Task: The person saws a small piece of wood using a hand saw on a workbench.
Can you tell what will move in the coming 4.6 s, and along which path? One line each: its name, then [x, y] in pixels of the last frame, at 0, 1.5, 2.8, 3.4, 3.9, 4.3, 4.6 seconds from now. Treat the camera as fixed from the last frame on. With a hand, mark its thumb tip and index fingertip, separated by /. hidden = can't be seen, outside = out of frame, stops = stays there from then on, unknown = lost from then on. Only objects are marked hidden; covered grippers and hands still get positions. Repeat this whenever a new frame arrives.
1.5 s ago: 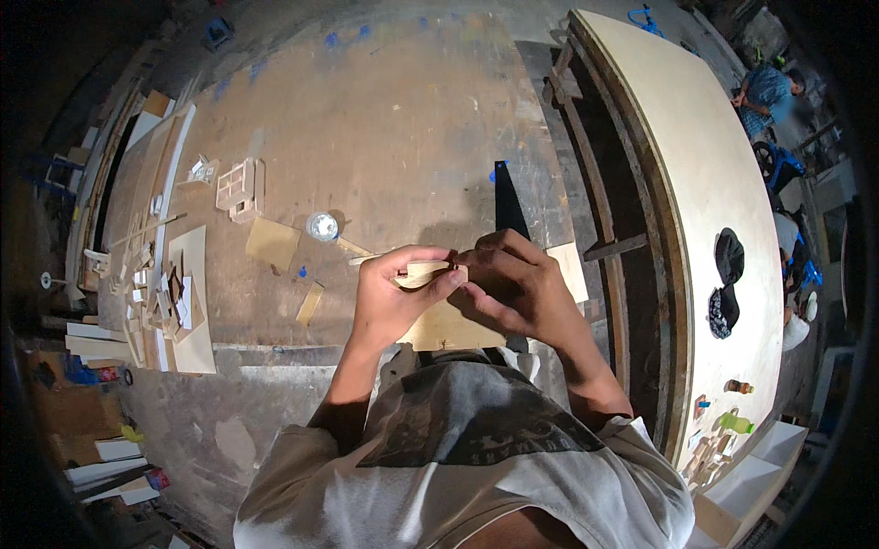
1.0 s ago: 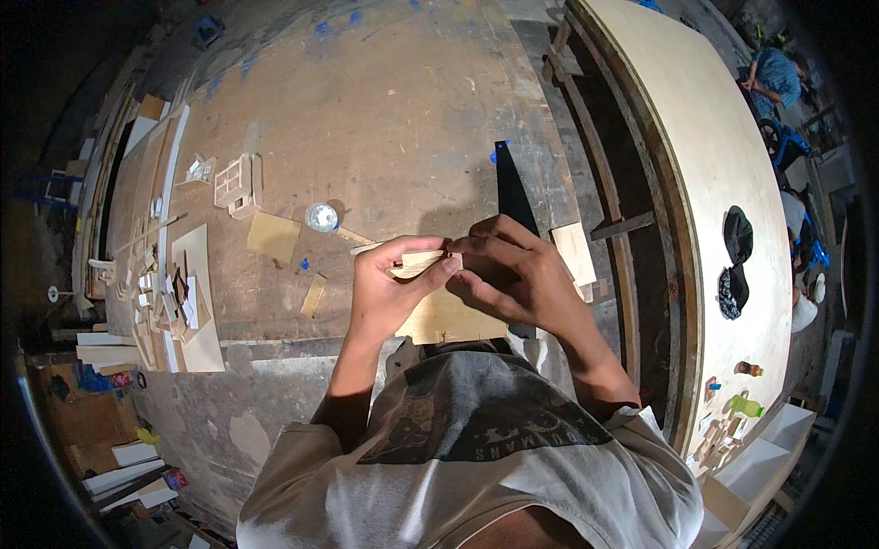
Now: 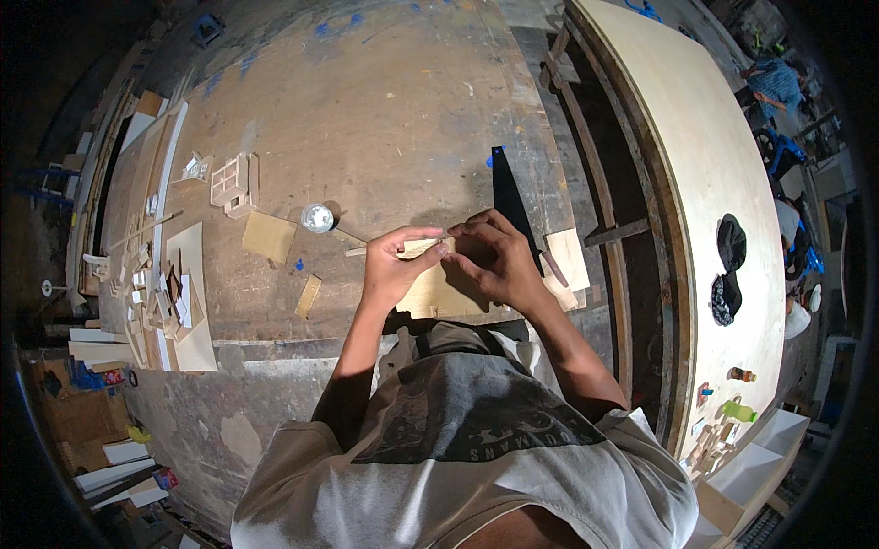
left hand: [444, 249]/[440, 233] [440, 251]/[426, 221] [446, 254]/[438, 238] [444, 254]/[440, 238] [445, 252]/[440, 235] [439, 246]/[440, 235] [428, 238]/[428, 227]
right hand: [454, 261]/[456, 235] [475, 263]/[481, 222] [463, 270]/[464, 236] [463, 265]/[466, 245] stops

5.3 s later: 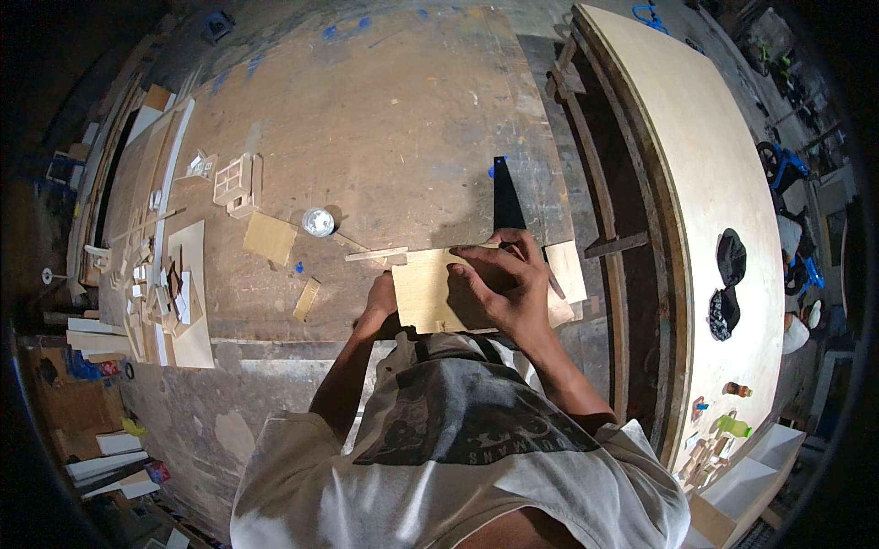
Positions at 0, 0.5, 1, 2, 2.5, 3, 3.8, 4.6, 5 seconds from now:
notched plywood panel: [445, 290] [441, 299] [442, 307] [443, 316] [451, 305] [441, 297] [440, 273] [435, 278] [414, 269]
hand saw with yellow handle: [508, 206] [508, 206] [508, 206] [508, 206] [518, 230] [512, 233] [428, 224] [398, 234] [398, 245]
left hand: [411, 279]/[411, 272] [430, 257]/[438, 252] [440, 272]/[445, 260] [439, 279]/[442, 269] [431, 275]/[433, 266] [421, 267]/[424, 258] [415, 246]/[414, 237] [402, 248]/[402, 238] [386, 237]/[387, 231]
right hand: [463, 274]/[467, 253] [459, 281]/[462, 258] [460, 292]/[462, 267] [459, 301]/[458, 275] [515, 308]/[508, 288] [508, 288]/[513, 281] [466, 351]/[472, 353] [444, 364]/[442, 354] [449, 379]/[448, 368]

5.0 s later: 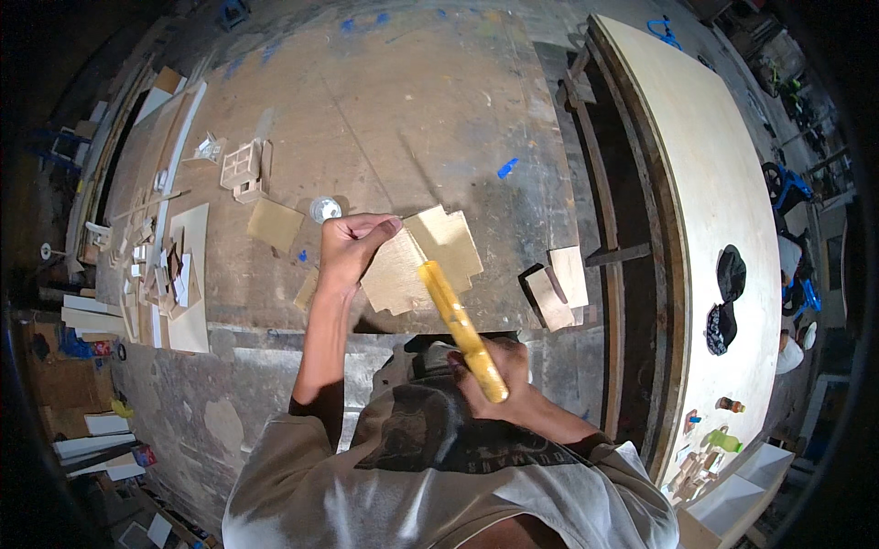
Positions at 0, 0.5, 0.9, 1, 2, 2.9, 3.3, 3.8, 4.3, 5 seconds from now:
notched plywood panel: [420, 261] [440, 260] [444, 256] [441, 255] [427, 222] [461, 239] [434, 220] [493, 271] [551, 285] [575, 291]
hand saw with yellow handle: [408, 233] [430, 220] [427, 216] [419, 214] [456, 205] [462, 196] [450, 196] [543, 205] [527, 214] [563, 219]
left hand: [393, 227]/[395, 221] [410, 230]/[410, 221] [415, 227]/[414, 218] [411, 228]/[410, 218] [400, 184]/[401, 181] [442, 209]/[441, 197] [415, 180]/[416, 175] [488, 255]/[478, 202] [546, 274]/[533, 216] [575, 277]/[563, 224]
right hand: [453, 374]/[452, 361] [465, 365]/[466, 360] [465, 359]/[465, 356] [462, 359]/[461, 355] [476, 366]/[475, 357] [477, 347]/[478, 339] [481, 354]/[479, 346] [530, 276]/[537, 267] [509, 320]/[512, 303] [578, 280]/[565, 273]

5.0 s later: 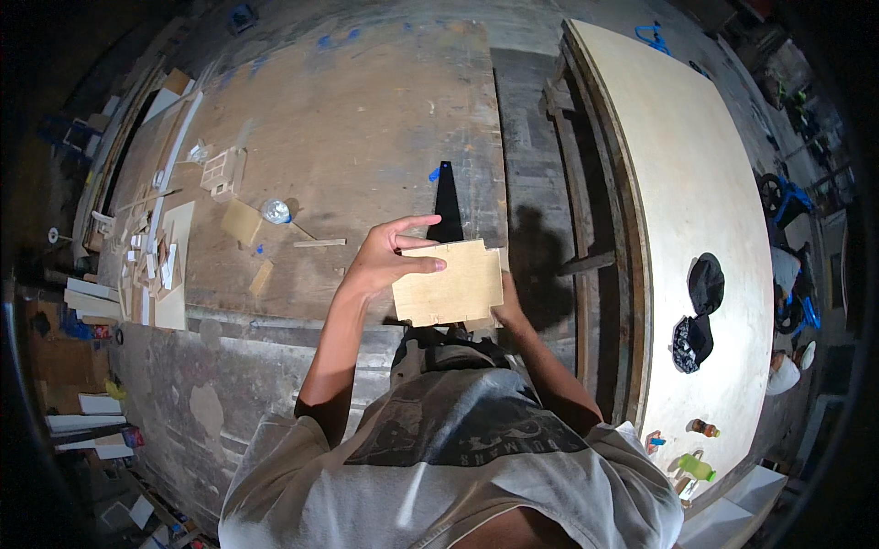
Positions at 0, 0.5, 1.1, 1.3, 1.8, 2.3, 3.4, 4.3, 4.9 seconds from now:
notched plywood panel: [446, 283] [442, 274] [408, 275] [400, 270] [402, 287] [455, 328] [467, 319] [430, 265] [501, 293]
hand saw with yellow handle: [448, 215] [448, 215] [449, 224] [449, 229] [529, 251] [525, 275] [527, 267] [554, 304] [546, 284]
pale rectangular plywood offcut: [503, 259] [503, 259] [503, 259] [503, 259] [503, 259] [503, 259] [475, 257] [405, 204] [405, 204]
pinkish plywood offcut: [473, 302] [473, 302] [473, 302] [473, 302] [473, 302] [473, 302] [448, 259] [375, 216] [375, 216]
dark red sandpaper strip: [478, 284] [478, 284] [478, 284] [478, 284] [478, 284] [478, 284] [462, 260] [386, 203] [386, 203]
left hand: [441, 268]/[438, 218] [431, 264]/[425, 238] [395, 262]/[389, 250] [388, 257]/[382, 245] [394, 263]/[395, 258] [454, 304]/[453, 298] [466, 292]/[469, 280] [420, 243]/[423, 244] [494, 282]/[490, 268]
right hand: [477, 277]/[471, 270] [476, 266]/[473, 264] [431, 312]/[427, 294] [440, 308]/[444, 293] [508, 284]/[513, 286] [514, 316]/[520, 311] [510, 311]/[514, 302] [541, 324]/[535, 327] [521, 301]/[524, 306]

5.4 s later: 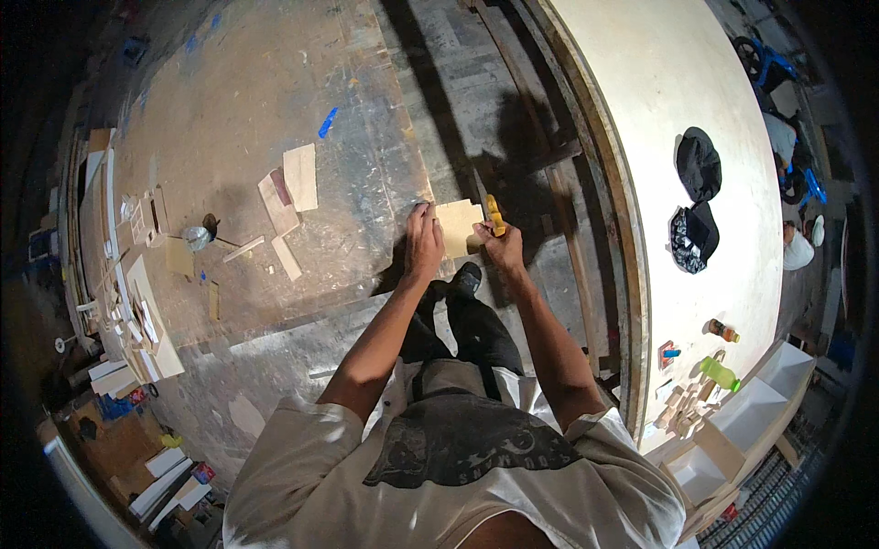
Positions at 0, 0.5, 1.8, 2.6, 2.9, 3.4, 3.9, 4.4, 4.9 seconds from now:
hand saw with yellow handle: [489, 203] [495, 199] [445, 234] [449, 225] [450, 218] [453, 226] [454, 229] [458, 247] [461, 196]
left hand: [434, 223]/[431, 204] [432, 224]/[433, 204] [431, 208]/[429, 204] [431, 207]/[424, 202] [461, 236]/[459, 229] [467, 235]/[465, 228] [447, 214]/[442, 208] [435, 208]/[430, 205] [435, 210]/[431, 208]
right hand: [475, 227]/[481, 228] [489, 218]/[493, 223] [448, 293]/[449, 291] [450, 284]/[455, 286] [448, 271]/[453, 278] [449, 278]/[455, 289] [449, 284]/[456, 296] [458, 308]/[466, 324] [468, 229]/[471, 236]

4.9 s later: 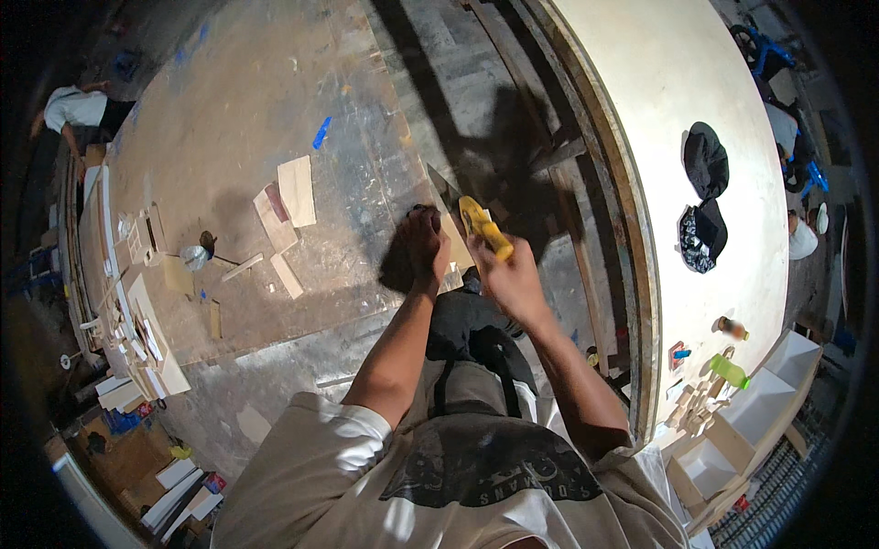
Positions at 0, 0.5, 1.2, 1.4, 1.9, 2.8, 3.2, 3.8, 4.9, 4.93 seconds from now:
hand saw with yellow handle: [467, 210] [456, 200] [455, 202] [454, 198] [433, 176] [432, 189] [460, 185] [463, 198] [449, 233] [450, 238]
right hand: [475, 245]/[478, 252] [460, 222]/[461, 235] [452, 223]/[460, 243] [452, 217]/[459, 237] [421, 196]/[430, 205] [419, 201]/[431, 214] [443, 175]/[452, 198] [450, 180]/[458, 204] [448, 305]/[450, 299] [451, 311]/[453, 305]

